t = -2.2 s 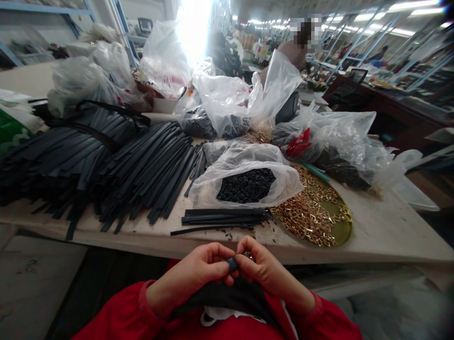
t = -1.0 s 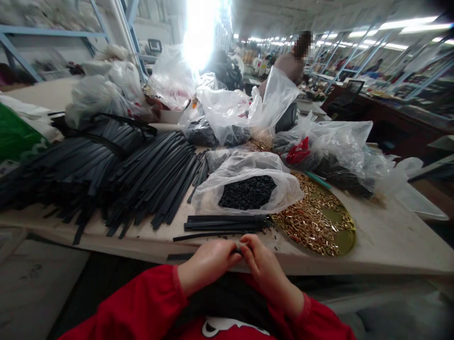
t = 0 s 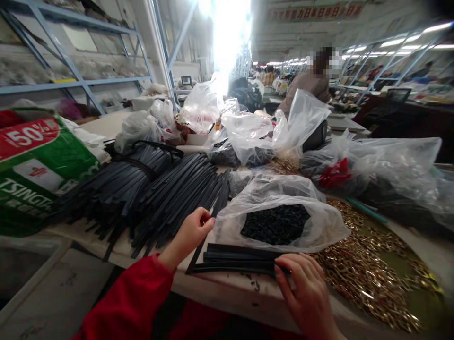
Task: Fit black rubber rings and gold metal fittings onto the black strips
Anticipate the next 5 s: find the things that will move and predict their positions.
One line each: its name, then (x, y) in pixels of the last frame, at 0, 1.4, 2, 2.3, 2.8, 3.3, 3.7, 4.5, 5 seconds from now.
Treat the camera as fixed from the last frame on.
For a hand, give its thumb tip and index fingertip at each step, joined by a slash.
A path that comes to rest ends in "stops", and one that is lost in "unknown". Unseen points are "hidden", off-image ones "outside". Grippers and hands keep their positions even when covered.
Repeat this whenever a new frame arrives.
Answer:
black strip: (202, 238) (237, 290) (236, 269) (239, 268) (250, 288) (249, 301) (267, 302) (273, 286) (258, 276)
black rubber ring: hidden hidden (279, 234) (276, 247) (272, 269) hidden hidden hidden hidden
left hand: (214, 221)/(211, 224) (250, 274)/(254, 279) (248, 266)/(253, 266) (247, 270)/(254, 265) (249, 293)/(255, 305) (258, 306)/(259, 326) (261, 305)/(263, 286) (276, 288)/(273, 303) (272, 285)/(268, 284)
right hand: (278, 270)/(276, 261) (281, 228)/(281, 227) (278, 232)/(284, 236) (274, 256)/(282, 254) (268, 279)/(274, 288) (256, 298)/(250, 301) (260, 303)/(260, 306) (332, 255)/(335, 259) (269, 288)/(269, 282)

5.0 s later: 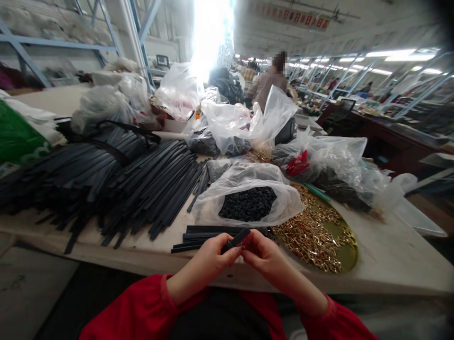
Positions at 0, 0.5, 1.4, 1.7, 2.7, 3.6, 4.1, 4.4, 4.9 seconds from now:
black strip: (231, 244) (223, 247) (222, 256) (223, 258) (232, 261) (225, 236) (223, 227) (218, 237) (217, 251)
gold metal buckle: (242, 246) (234, 255) (229, 251) (230, 255) (226, 259) hidden hidden hidden hidden
black rubber ring: hidden hidden hidden hidden hidden hidden (236, 220) (232, 230) (228, 248)
left hand: (242, 249)/(239, 250) (231, 252)/(229, 259) (235, 258)/(232, 260) (235, 258)/(230, 268) (231, 266)/(225, 272) (228, 239)/(229, 243) (227, 226)/(225, 234) (222, 236)/(222, 243) (224, 250)/(223, 260)
right hand: (239, 251)/(240, 247) (231, 263)/(228, 247) (233, 250)/(235, 257) (236, 249)/(234, 259) (231, 262)/(234, 263) (247, 208)/(247, 207) (236, 215)/(239, 225) (235, 229)/(235, 235) (231, 249)/(235, 253)

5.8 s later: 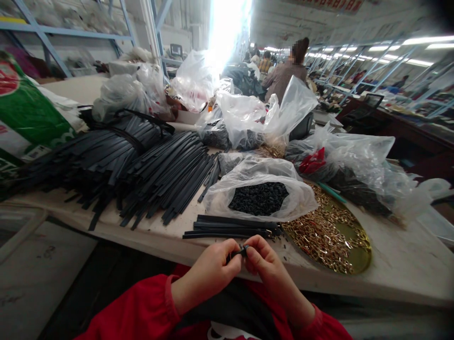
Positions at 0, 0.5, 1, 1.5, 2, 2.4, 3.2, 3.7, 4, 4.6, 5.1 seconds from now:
black strip: (233, 255) (233, 252) (231, 248) (228, 262) (233, 261) (237, 262) (235, 284) (235, 223) (226, 219) stops
black strip: hidden hidden hidden hidden hidden hidden hidden hidden (203, 185) (212, 223) (226, 250)
gold metal buckle: hidden hidden (237, 246) (239, 264) (248, 255) (255, 258) hidden hidden hidden hidden hidden
black rubber ring: (243, 251) (240, 249) (241, 249) (241, 254) (241, 260) (239, 262) hidden hidden hidden hidden hidden
left hand: (239, 255)/(241, 264) (240, 253)/(243, 255) (236, 252)/(237, 243) (238, 265)/(235, 263) (239, 267)/(235, 266) (241, 264)/(238, 264) (243, 295)/(240, 304) (232, 224)/(237, 220) (200, 188)/(199, 191) (207, 228)/(204, 229) (238, 245)/(239, 252)
right hand: (248, 248)/(247, 251) (246, 245)/(244, 245) (258, 243)/(240, 247) (239, 268)/(242, 266) (246, 250)/(251, 257) (240, 256)/(247, 256) (245, 287)/(237, 274) (260, 223)/(264, 219) (256, 228)/(260, 216) (277, 220)/(270, 210) (255, 204)/(252, 203)

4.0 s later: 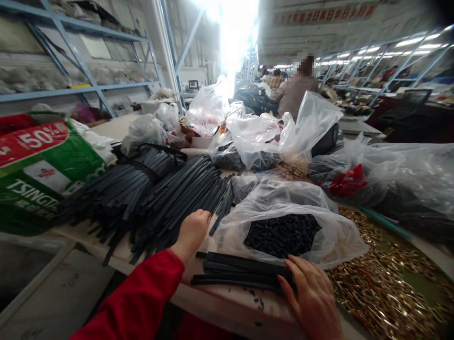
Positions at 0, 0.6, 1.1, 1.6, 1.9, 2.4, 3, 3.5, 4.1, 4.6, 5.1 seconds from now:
black strip: (215, 217) (223, 279) (240, 328) (239, 306) (197, 246) outside outside (269, 306) (270, 327) (280, 328) (283, 311)
black rubber ring: hidden hidden hidden hidden (279, 255) (305, 279) (301, 282) (284, 299) hidden hidden hidden
left hand: (212, 222)/(211, 224) (216, 286)/(213, 288) (255, 324)/(258, 333) (254, 294)/(257, 305) (197, 262)/(202, 255) outside outside (273, 307)/(272, 331) outside/(278, 329) outside (294, 320)/(283, 333)
right hand: (281, 282)/(285, 263) (310, 286)/(299, 262) (277, 249)/(273, 244) (279, 233)/(277, 232) (283, 258)/(275, 248) (311, 277)/(305, 271) (304, 285)/(296, 272) (287, 300)/(275, 286) (277, 332)/(272, 323) (350, 278)/(348, 275) (340, 277)/(341, 283)

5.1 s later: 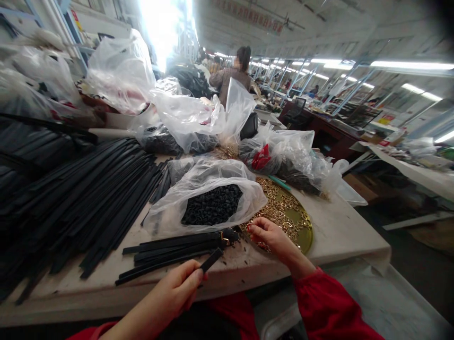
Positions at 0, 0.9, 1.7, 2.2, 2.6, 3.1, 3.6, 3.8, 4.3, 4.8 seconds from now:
black strip: (206, 265) (190, 270) (185, 281) (186, 276) (190, 281) (187, 277) (187, 252) (177, 250) (176, 264) (172, 285)
gold metal buckle: (248, 226) (196, 277) (202, 266) (182, 277) (185, 280) hidden hidden hidden hidden hidden
black rubber ring: hidden hidden hidden hidden hidden hidden hidden (212, 211) (189, 252) (190, 275)
left hand: (211, 268)/(206, 283) (199, 275)/(201, 281) (185, 285)/(187, 302) (189, 280)/(188, 292) (192, 285)/(184, 296) (191, 282)/(197, 274) (189, 255)/(192, 259) (185, 247)/(187, 255) (180, 262)/(184, 268) (179, 284)/(187, 291)
right hand: (250, 225)/(251, 229) (201, 285)/(196, 288) (203, 268)/(208, 258) (193, 273)/(191, 282) (193, 284)/(197, 287) (213, 237)/(212, 242) (216, 216)/(213, 219) (215, 214)/(211, 216) (186, 253)/(183, 252) (186, 283)/(176, 267)

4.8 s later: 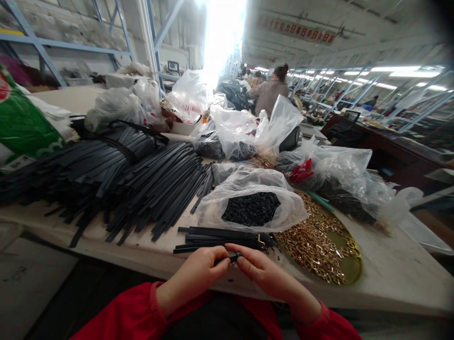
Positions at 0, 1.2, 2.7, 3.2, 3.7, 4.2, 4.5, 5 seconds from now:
black strip: (223, 260) (222, 271) (227, 293) (228, 299) (226, 235) stops
black strip: hidden hidden hidden hidden hidden (194, 189) (198, 244) (214, 259)
black rubber ring: (238, 256) hidden (230, 292) hidden hidden hidden hidden hidden
left hand: (230, 260)/(233, 269) (232, 270)/(230, 269) (234, 295)/(235, 290) (240, 303)/(239, 319) (213, 223)/(214, 224) (191, 198)/(189, 198) (198, 241)/(197, 244) (228, 258)/(230, 261)
right hand: (236, 260)/(225, 247) (234, 277)/(237, 271) (234, 289)/(234, 294) (238, 297)/(229, 297) (256, 230)/(258, 225) (257, 236)/(257, 228) (262, 225)/(256, 217) (247, 214)/(243, 216)

